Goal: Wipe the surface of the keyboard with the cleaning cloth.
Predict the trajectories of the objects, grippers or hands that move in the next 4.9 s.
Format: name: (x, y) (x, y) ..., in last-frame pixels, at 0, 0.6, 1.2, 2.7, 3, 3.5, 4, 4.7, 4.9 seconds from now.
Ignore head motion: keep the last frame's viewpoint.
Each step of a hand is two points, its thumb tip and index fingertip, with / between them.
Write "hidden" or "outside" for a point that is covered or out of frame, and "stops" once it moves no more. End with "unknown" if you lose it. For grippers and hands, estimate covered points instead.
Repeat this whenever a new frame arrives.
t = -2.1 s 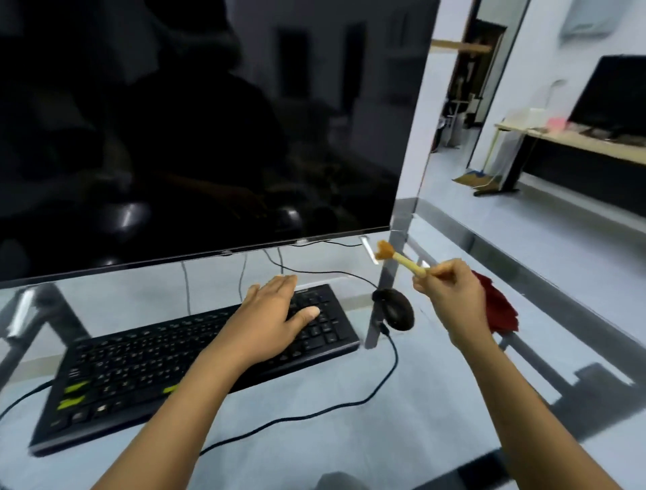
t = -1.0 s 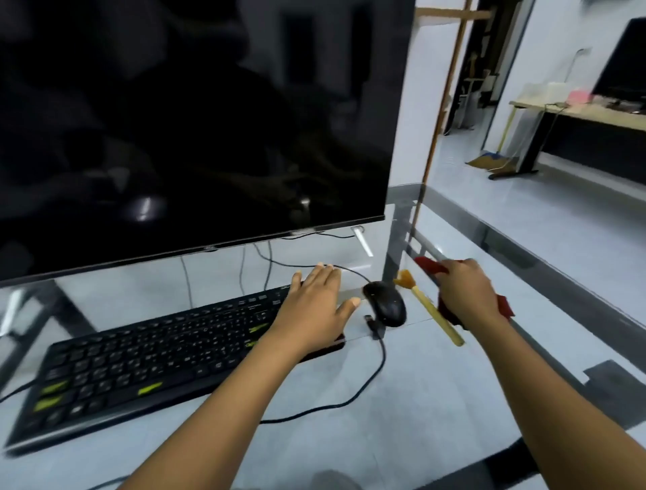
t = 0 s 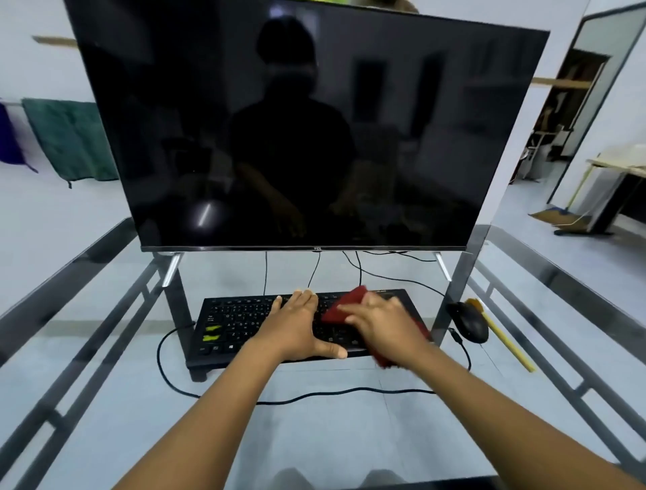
red cleaning cloth: (359, 313) (374, 307) (385, 295) (329, 318) (359, 309) (384, 327) (383, 313) (325, 316) (330, 332)
left hand: (347, 353)/(316, 290) (346, 353)/(316, 290) (347, 353)/(316, 289) (299, 357)/(273, 288) (297, 356)/(273, 288) (331, 353)/(302, 292) (330, 352)/(301, 291) (200, 299)/(206, 293) (200, 309)/(205, 297)
right hand: (348, 314)/(339, 302) (338, 308)/(335, 295) (371, 289)/(376, 290) (314, 329)/(308, 315) (336, 303)/(334, 297) (370, 303)/(363, 295) (352, 306)/(352, 300) (302, 312)/(302, 305) (317, 292)/(314, 292)

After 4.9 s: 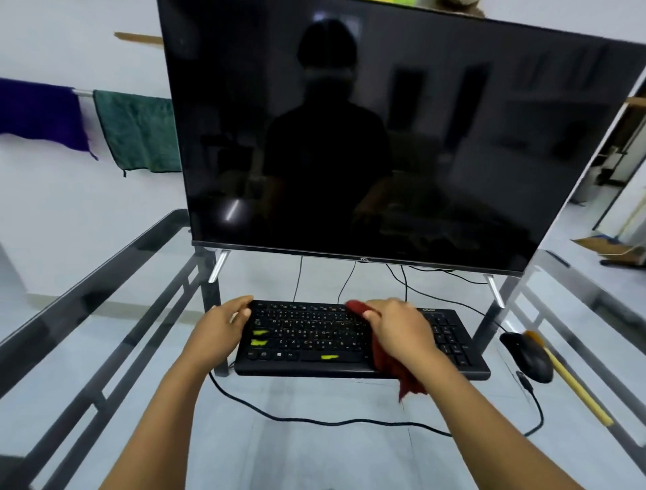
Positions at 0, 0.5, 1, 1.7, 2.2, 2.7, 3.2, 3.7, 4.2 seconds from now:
red cleaning cloth: (384, 352) (319, 326) (391, 362) (341, 344) (295, 337) (296, 319) (320, 350) (295, 356) (284, 349)
right hand: (366, 306)/(362, 305) (294, 328)/(290, 316) (369, 317)/(364, 309) (320, 293)/(320, 298) (266, 314)/(257, 303) (269, 325)/(260, 312) (292, 309)/(283, 300) (258, 331)/(244, 322) (279, 370)/(259, 357)

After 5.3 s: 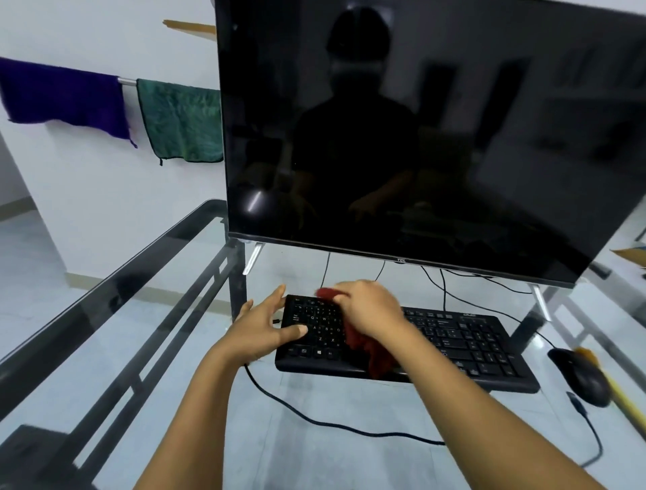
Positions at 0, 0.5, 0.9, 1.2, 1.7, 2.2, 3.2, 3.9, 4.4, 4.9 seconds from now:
red cleaning cloth: (359, 338) (368, 317) (397, 318) (405, 318) (468, 342) (444, 333) (474, 359) (467, 369) (471, 353) (478, 343)
left hand: (304, 324)/(280, 282) (316, 314)/(312, 279) (350, 321)/(342, 294) (378, 320)/(368, 293) (385, 326)/(371, 295) (387, 327)/(373, 298) (405, 340)/(394, 309) stops
right hand: (339, 291)/(329, 289) (343, 325)/(337, 311) (400, 318)/(388, 305) (404, 321)/(399, 309) (457, 307)/(453, 306) (438, 328)/(427, 311) (462, 375)/(446, 350) (457, 386)/(439, 357) (449, 351)/(442, 327) (453, 340)/(443, 321)

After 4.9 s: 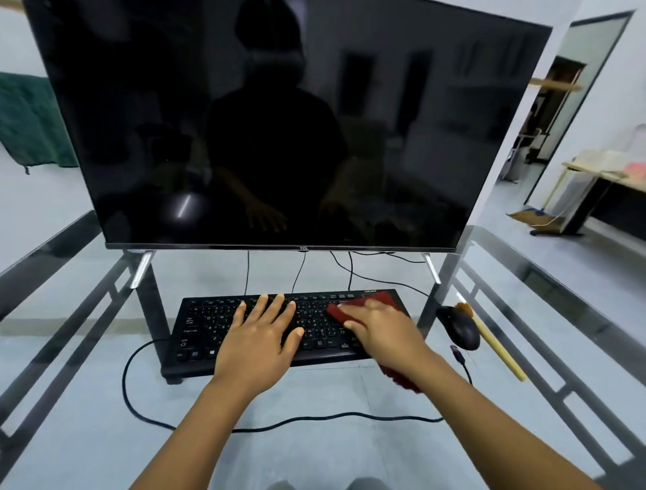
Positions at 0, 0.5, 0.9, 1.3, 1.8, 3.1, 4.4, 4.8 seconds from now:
red cleaning cloth: (369, 315) (380, 316) (366, 309) (374, 307) (368, 323) (272, 336) (269, 333) (241, 328)
left hand: (299, 327)/(293, 296) (300, 327)/(294, 298) (299, 327)/(294, 296) (299, 327)/(293, 295) (298, 326)/(293, 296) (208, 311)/(205, 288) (172, 318)/(180, 277) (169, 329)/(180, 278)
right hand: (347, 317)/(340, 300) (370, 284)/(370, 286) (344, 289)/(341, 283) (346, 303)/(343, 294) (360, 322)/(347, 306) (252, 352)/(238, 329) (240, 291)/(238, 284) (216, 292)/(212, 285)

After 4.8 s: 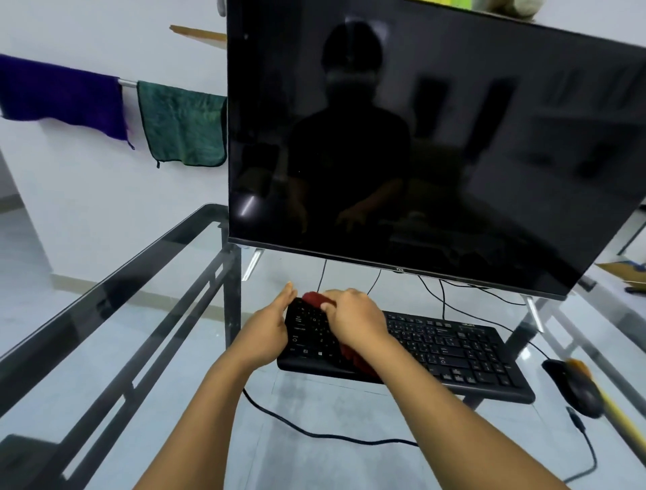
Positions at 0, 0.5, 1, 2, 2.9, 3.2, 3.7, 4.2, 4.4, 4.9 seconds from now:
red cleaning cloth: (341, 338) (304, 354) (375, 378) (377, 348) (453, 370) (457, 368) (504, 370) (492, 343) (517, 387) outside
left hand: (278, 326)/(292, 280) (284, 313)/(286, 284) (284, 314)/(295, 282) (315, 315)/(300, 282) (379, 328)/(370, 300) (387, 331)/(372, 306) (418, 343)/(408, 313) (427, 346)/(410, 314) (419, 342)/(408, 314) (513, 345)/(500, 314)
right hand: (324, 299)/(318, 291) (289, 368)/(270, 345) (352, 329)/(344, 312) (347, 302)/(341, 295) (417, 319)/(406, 308) (426, 339)/(412, 322) (480, 319)/(474, 319) (469, 340)/(461, 326) (480, 341)/(467, 325) outside/(640, 339)

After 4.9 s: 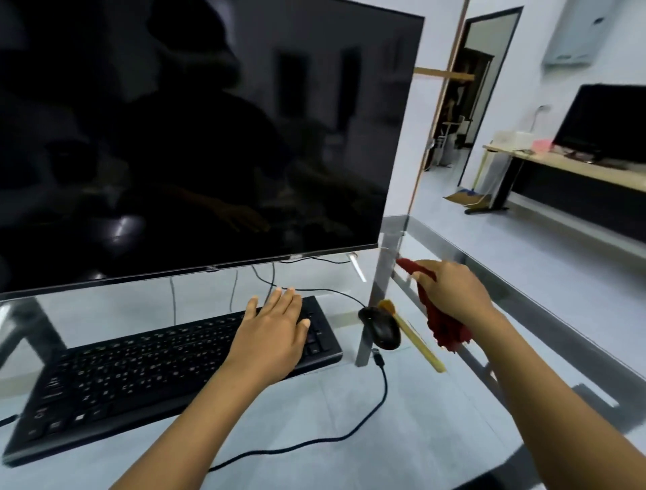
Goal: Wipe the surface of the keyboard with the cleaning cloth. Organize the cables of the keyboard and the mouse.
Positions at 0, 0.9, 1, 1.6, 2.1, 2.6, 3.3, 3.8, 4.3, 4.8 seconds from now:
black keyboard: (187, 369) (187, 369) (187, 369) (188, 356) (162, 309) (163, 300) (155, 301) stops
black wired mouse: (381, 327) (381, 327) (381, 327) (381, 327) (381, 327) (381, 327) (347, 306) (361, 310) (337, 271) (331, 269)
left hand: (307, 315)/(300, 286) (288, 317)/(274, 288) (254, 325)/(235, 294) (105, 416)/(35, 351) (87, 352)/(37, 347) (88, 336)/(38, 329) (222, 301)/(201, 275) (258, 301)/(241, 279) (254, 303)/(242, 279) (253, 304)/(240, 280)
right hand: (416, 269)/(416, 267) (356, 293)/(364, 269) (315, 310)/(327, 281) (272, 370)/(294, 309) (231, 318)/(260, 293) (237, 304)/(265, 294) (326, 300)/(337, 279) (359, 311)/(355, 294) (333, 277)/(336, 259) (328, 279)/(332, 259)

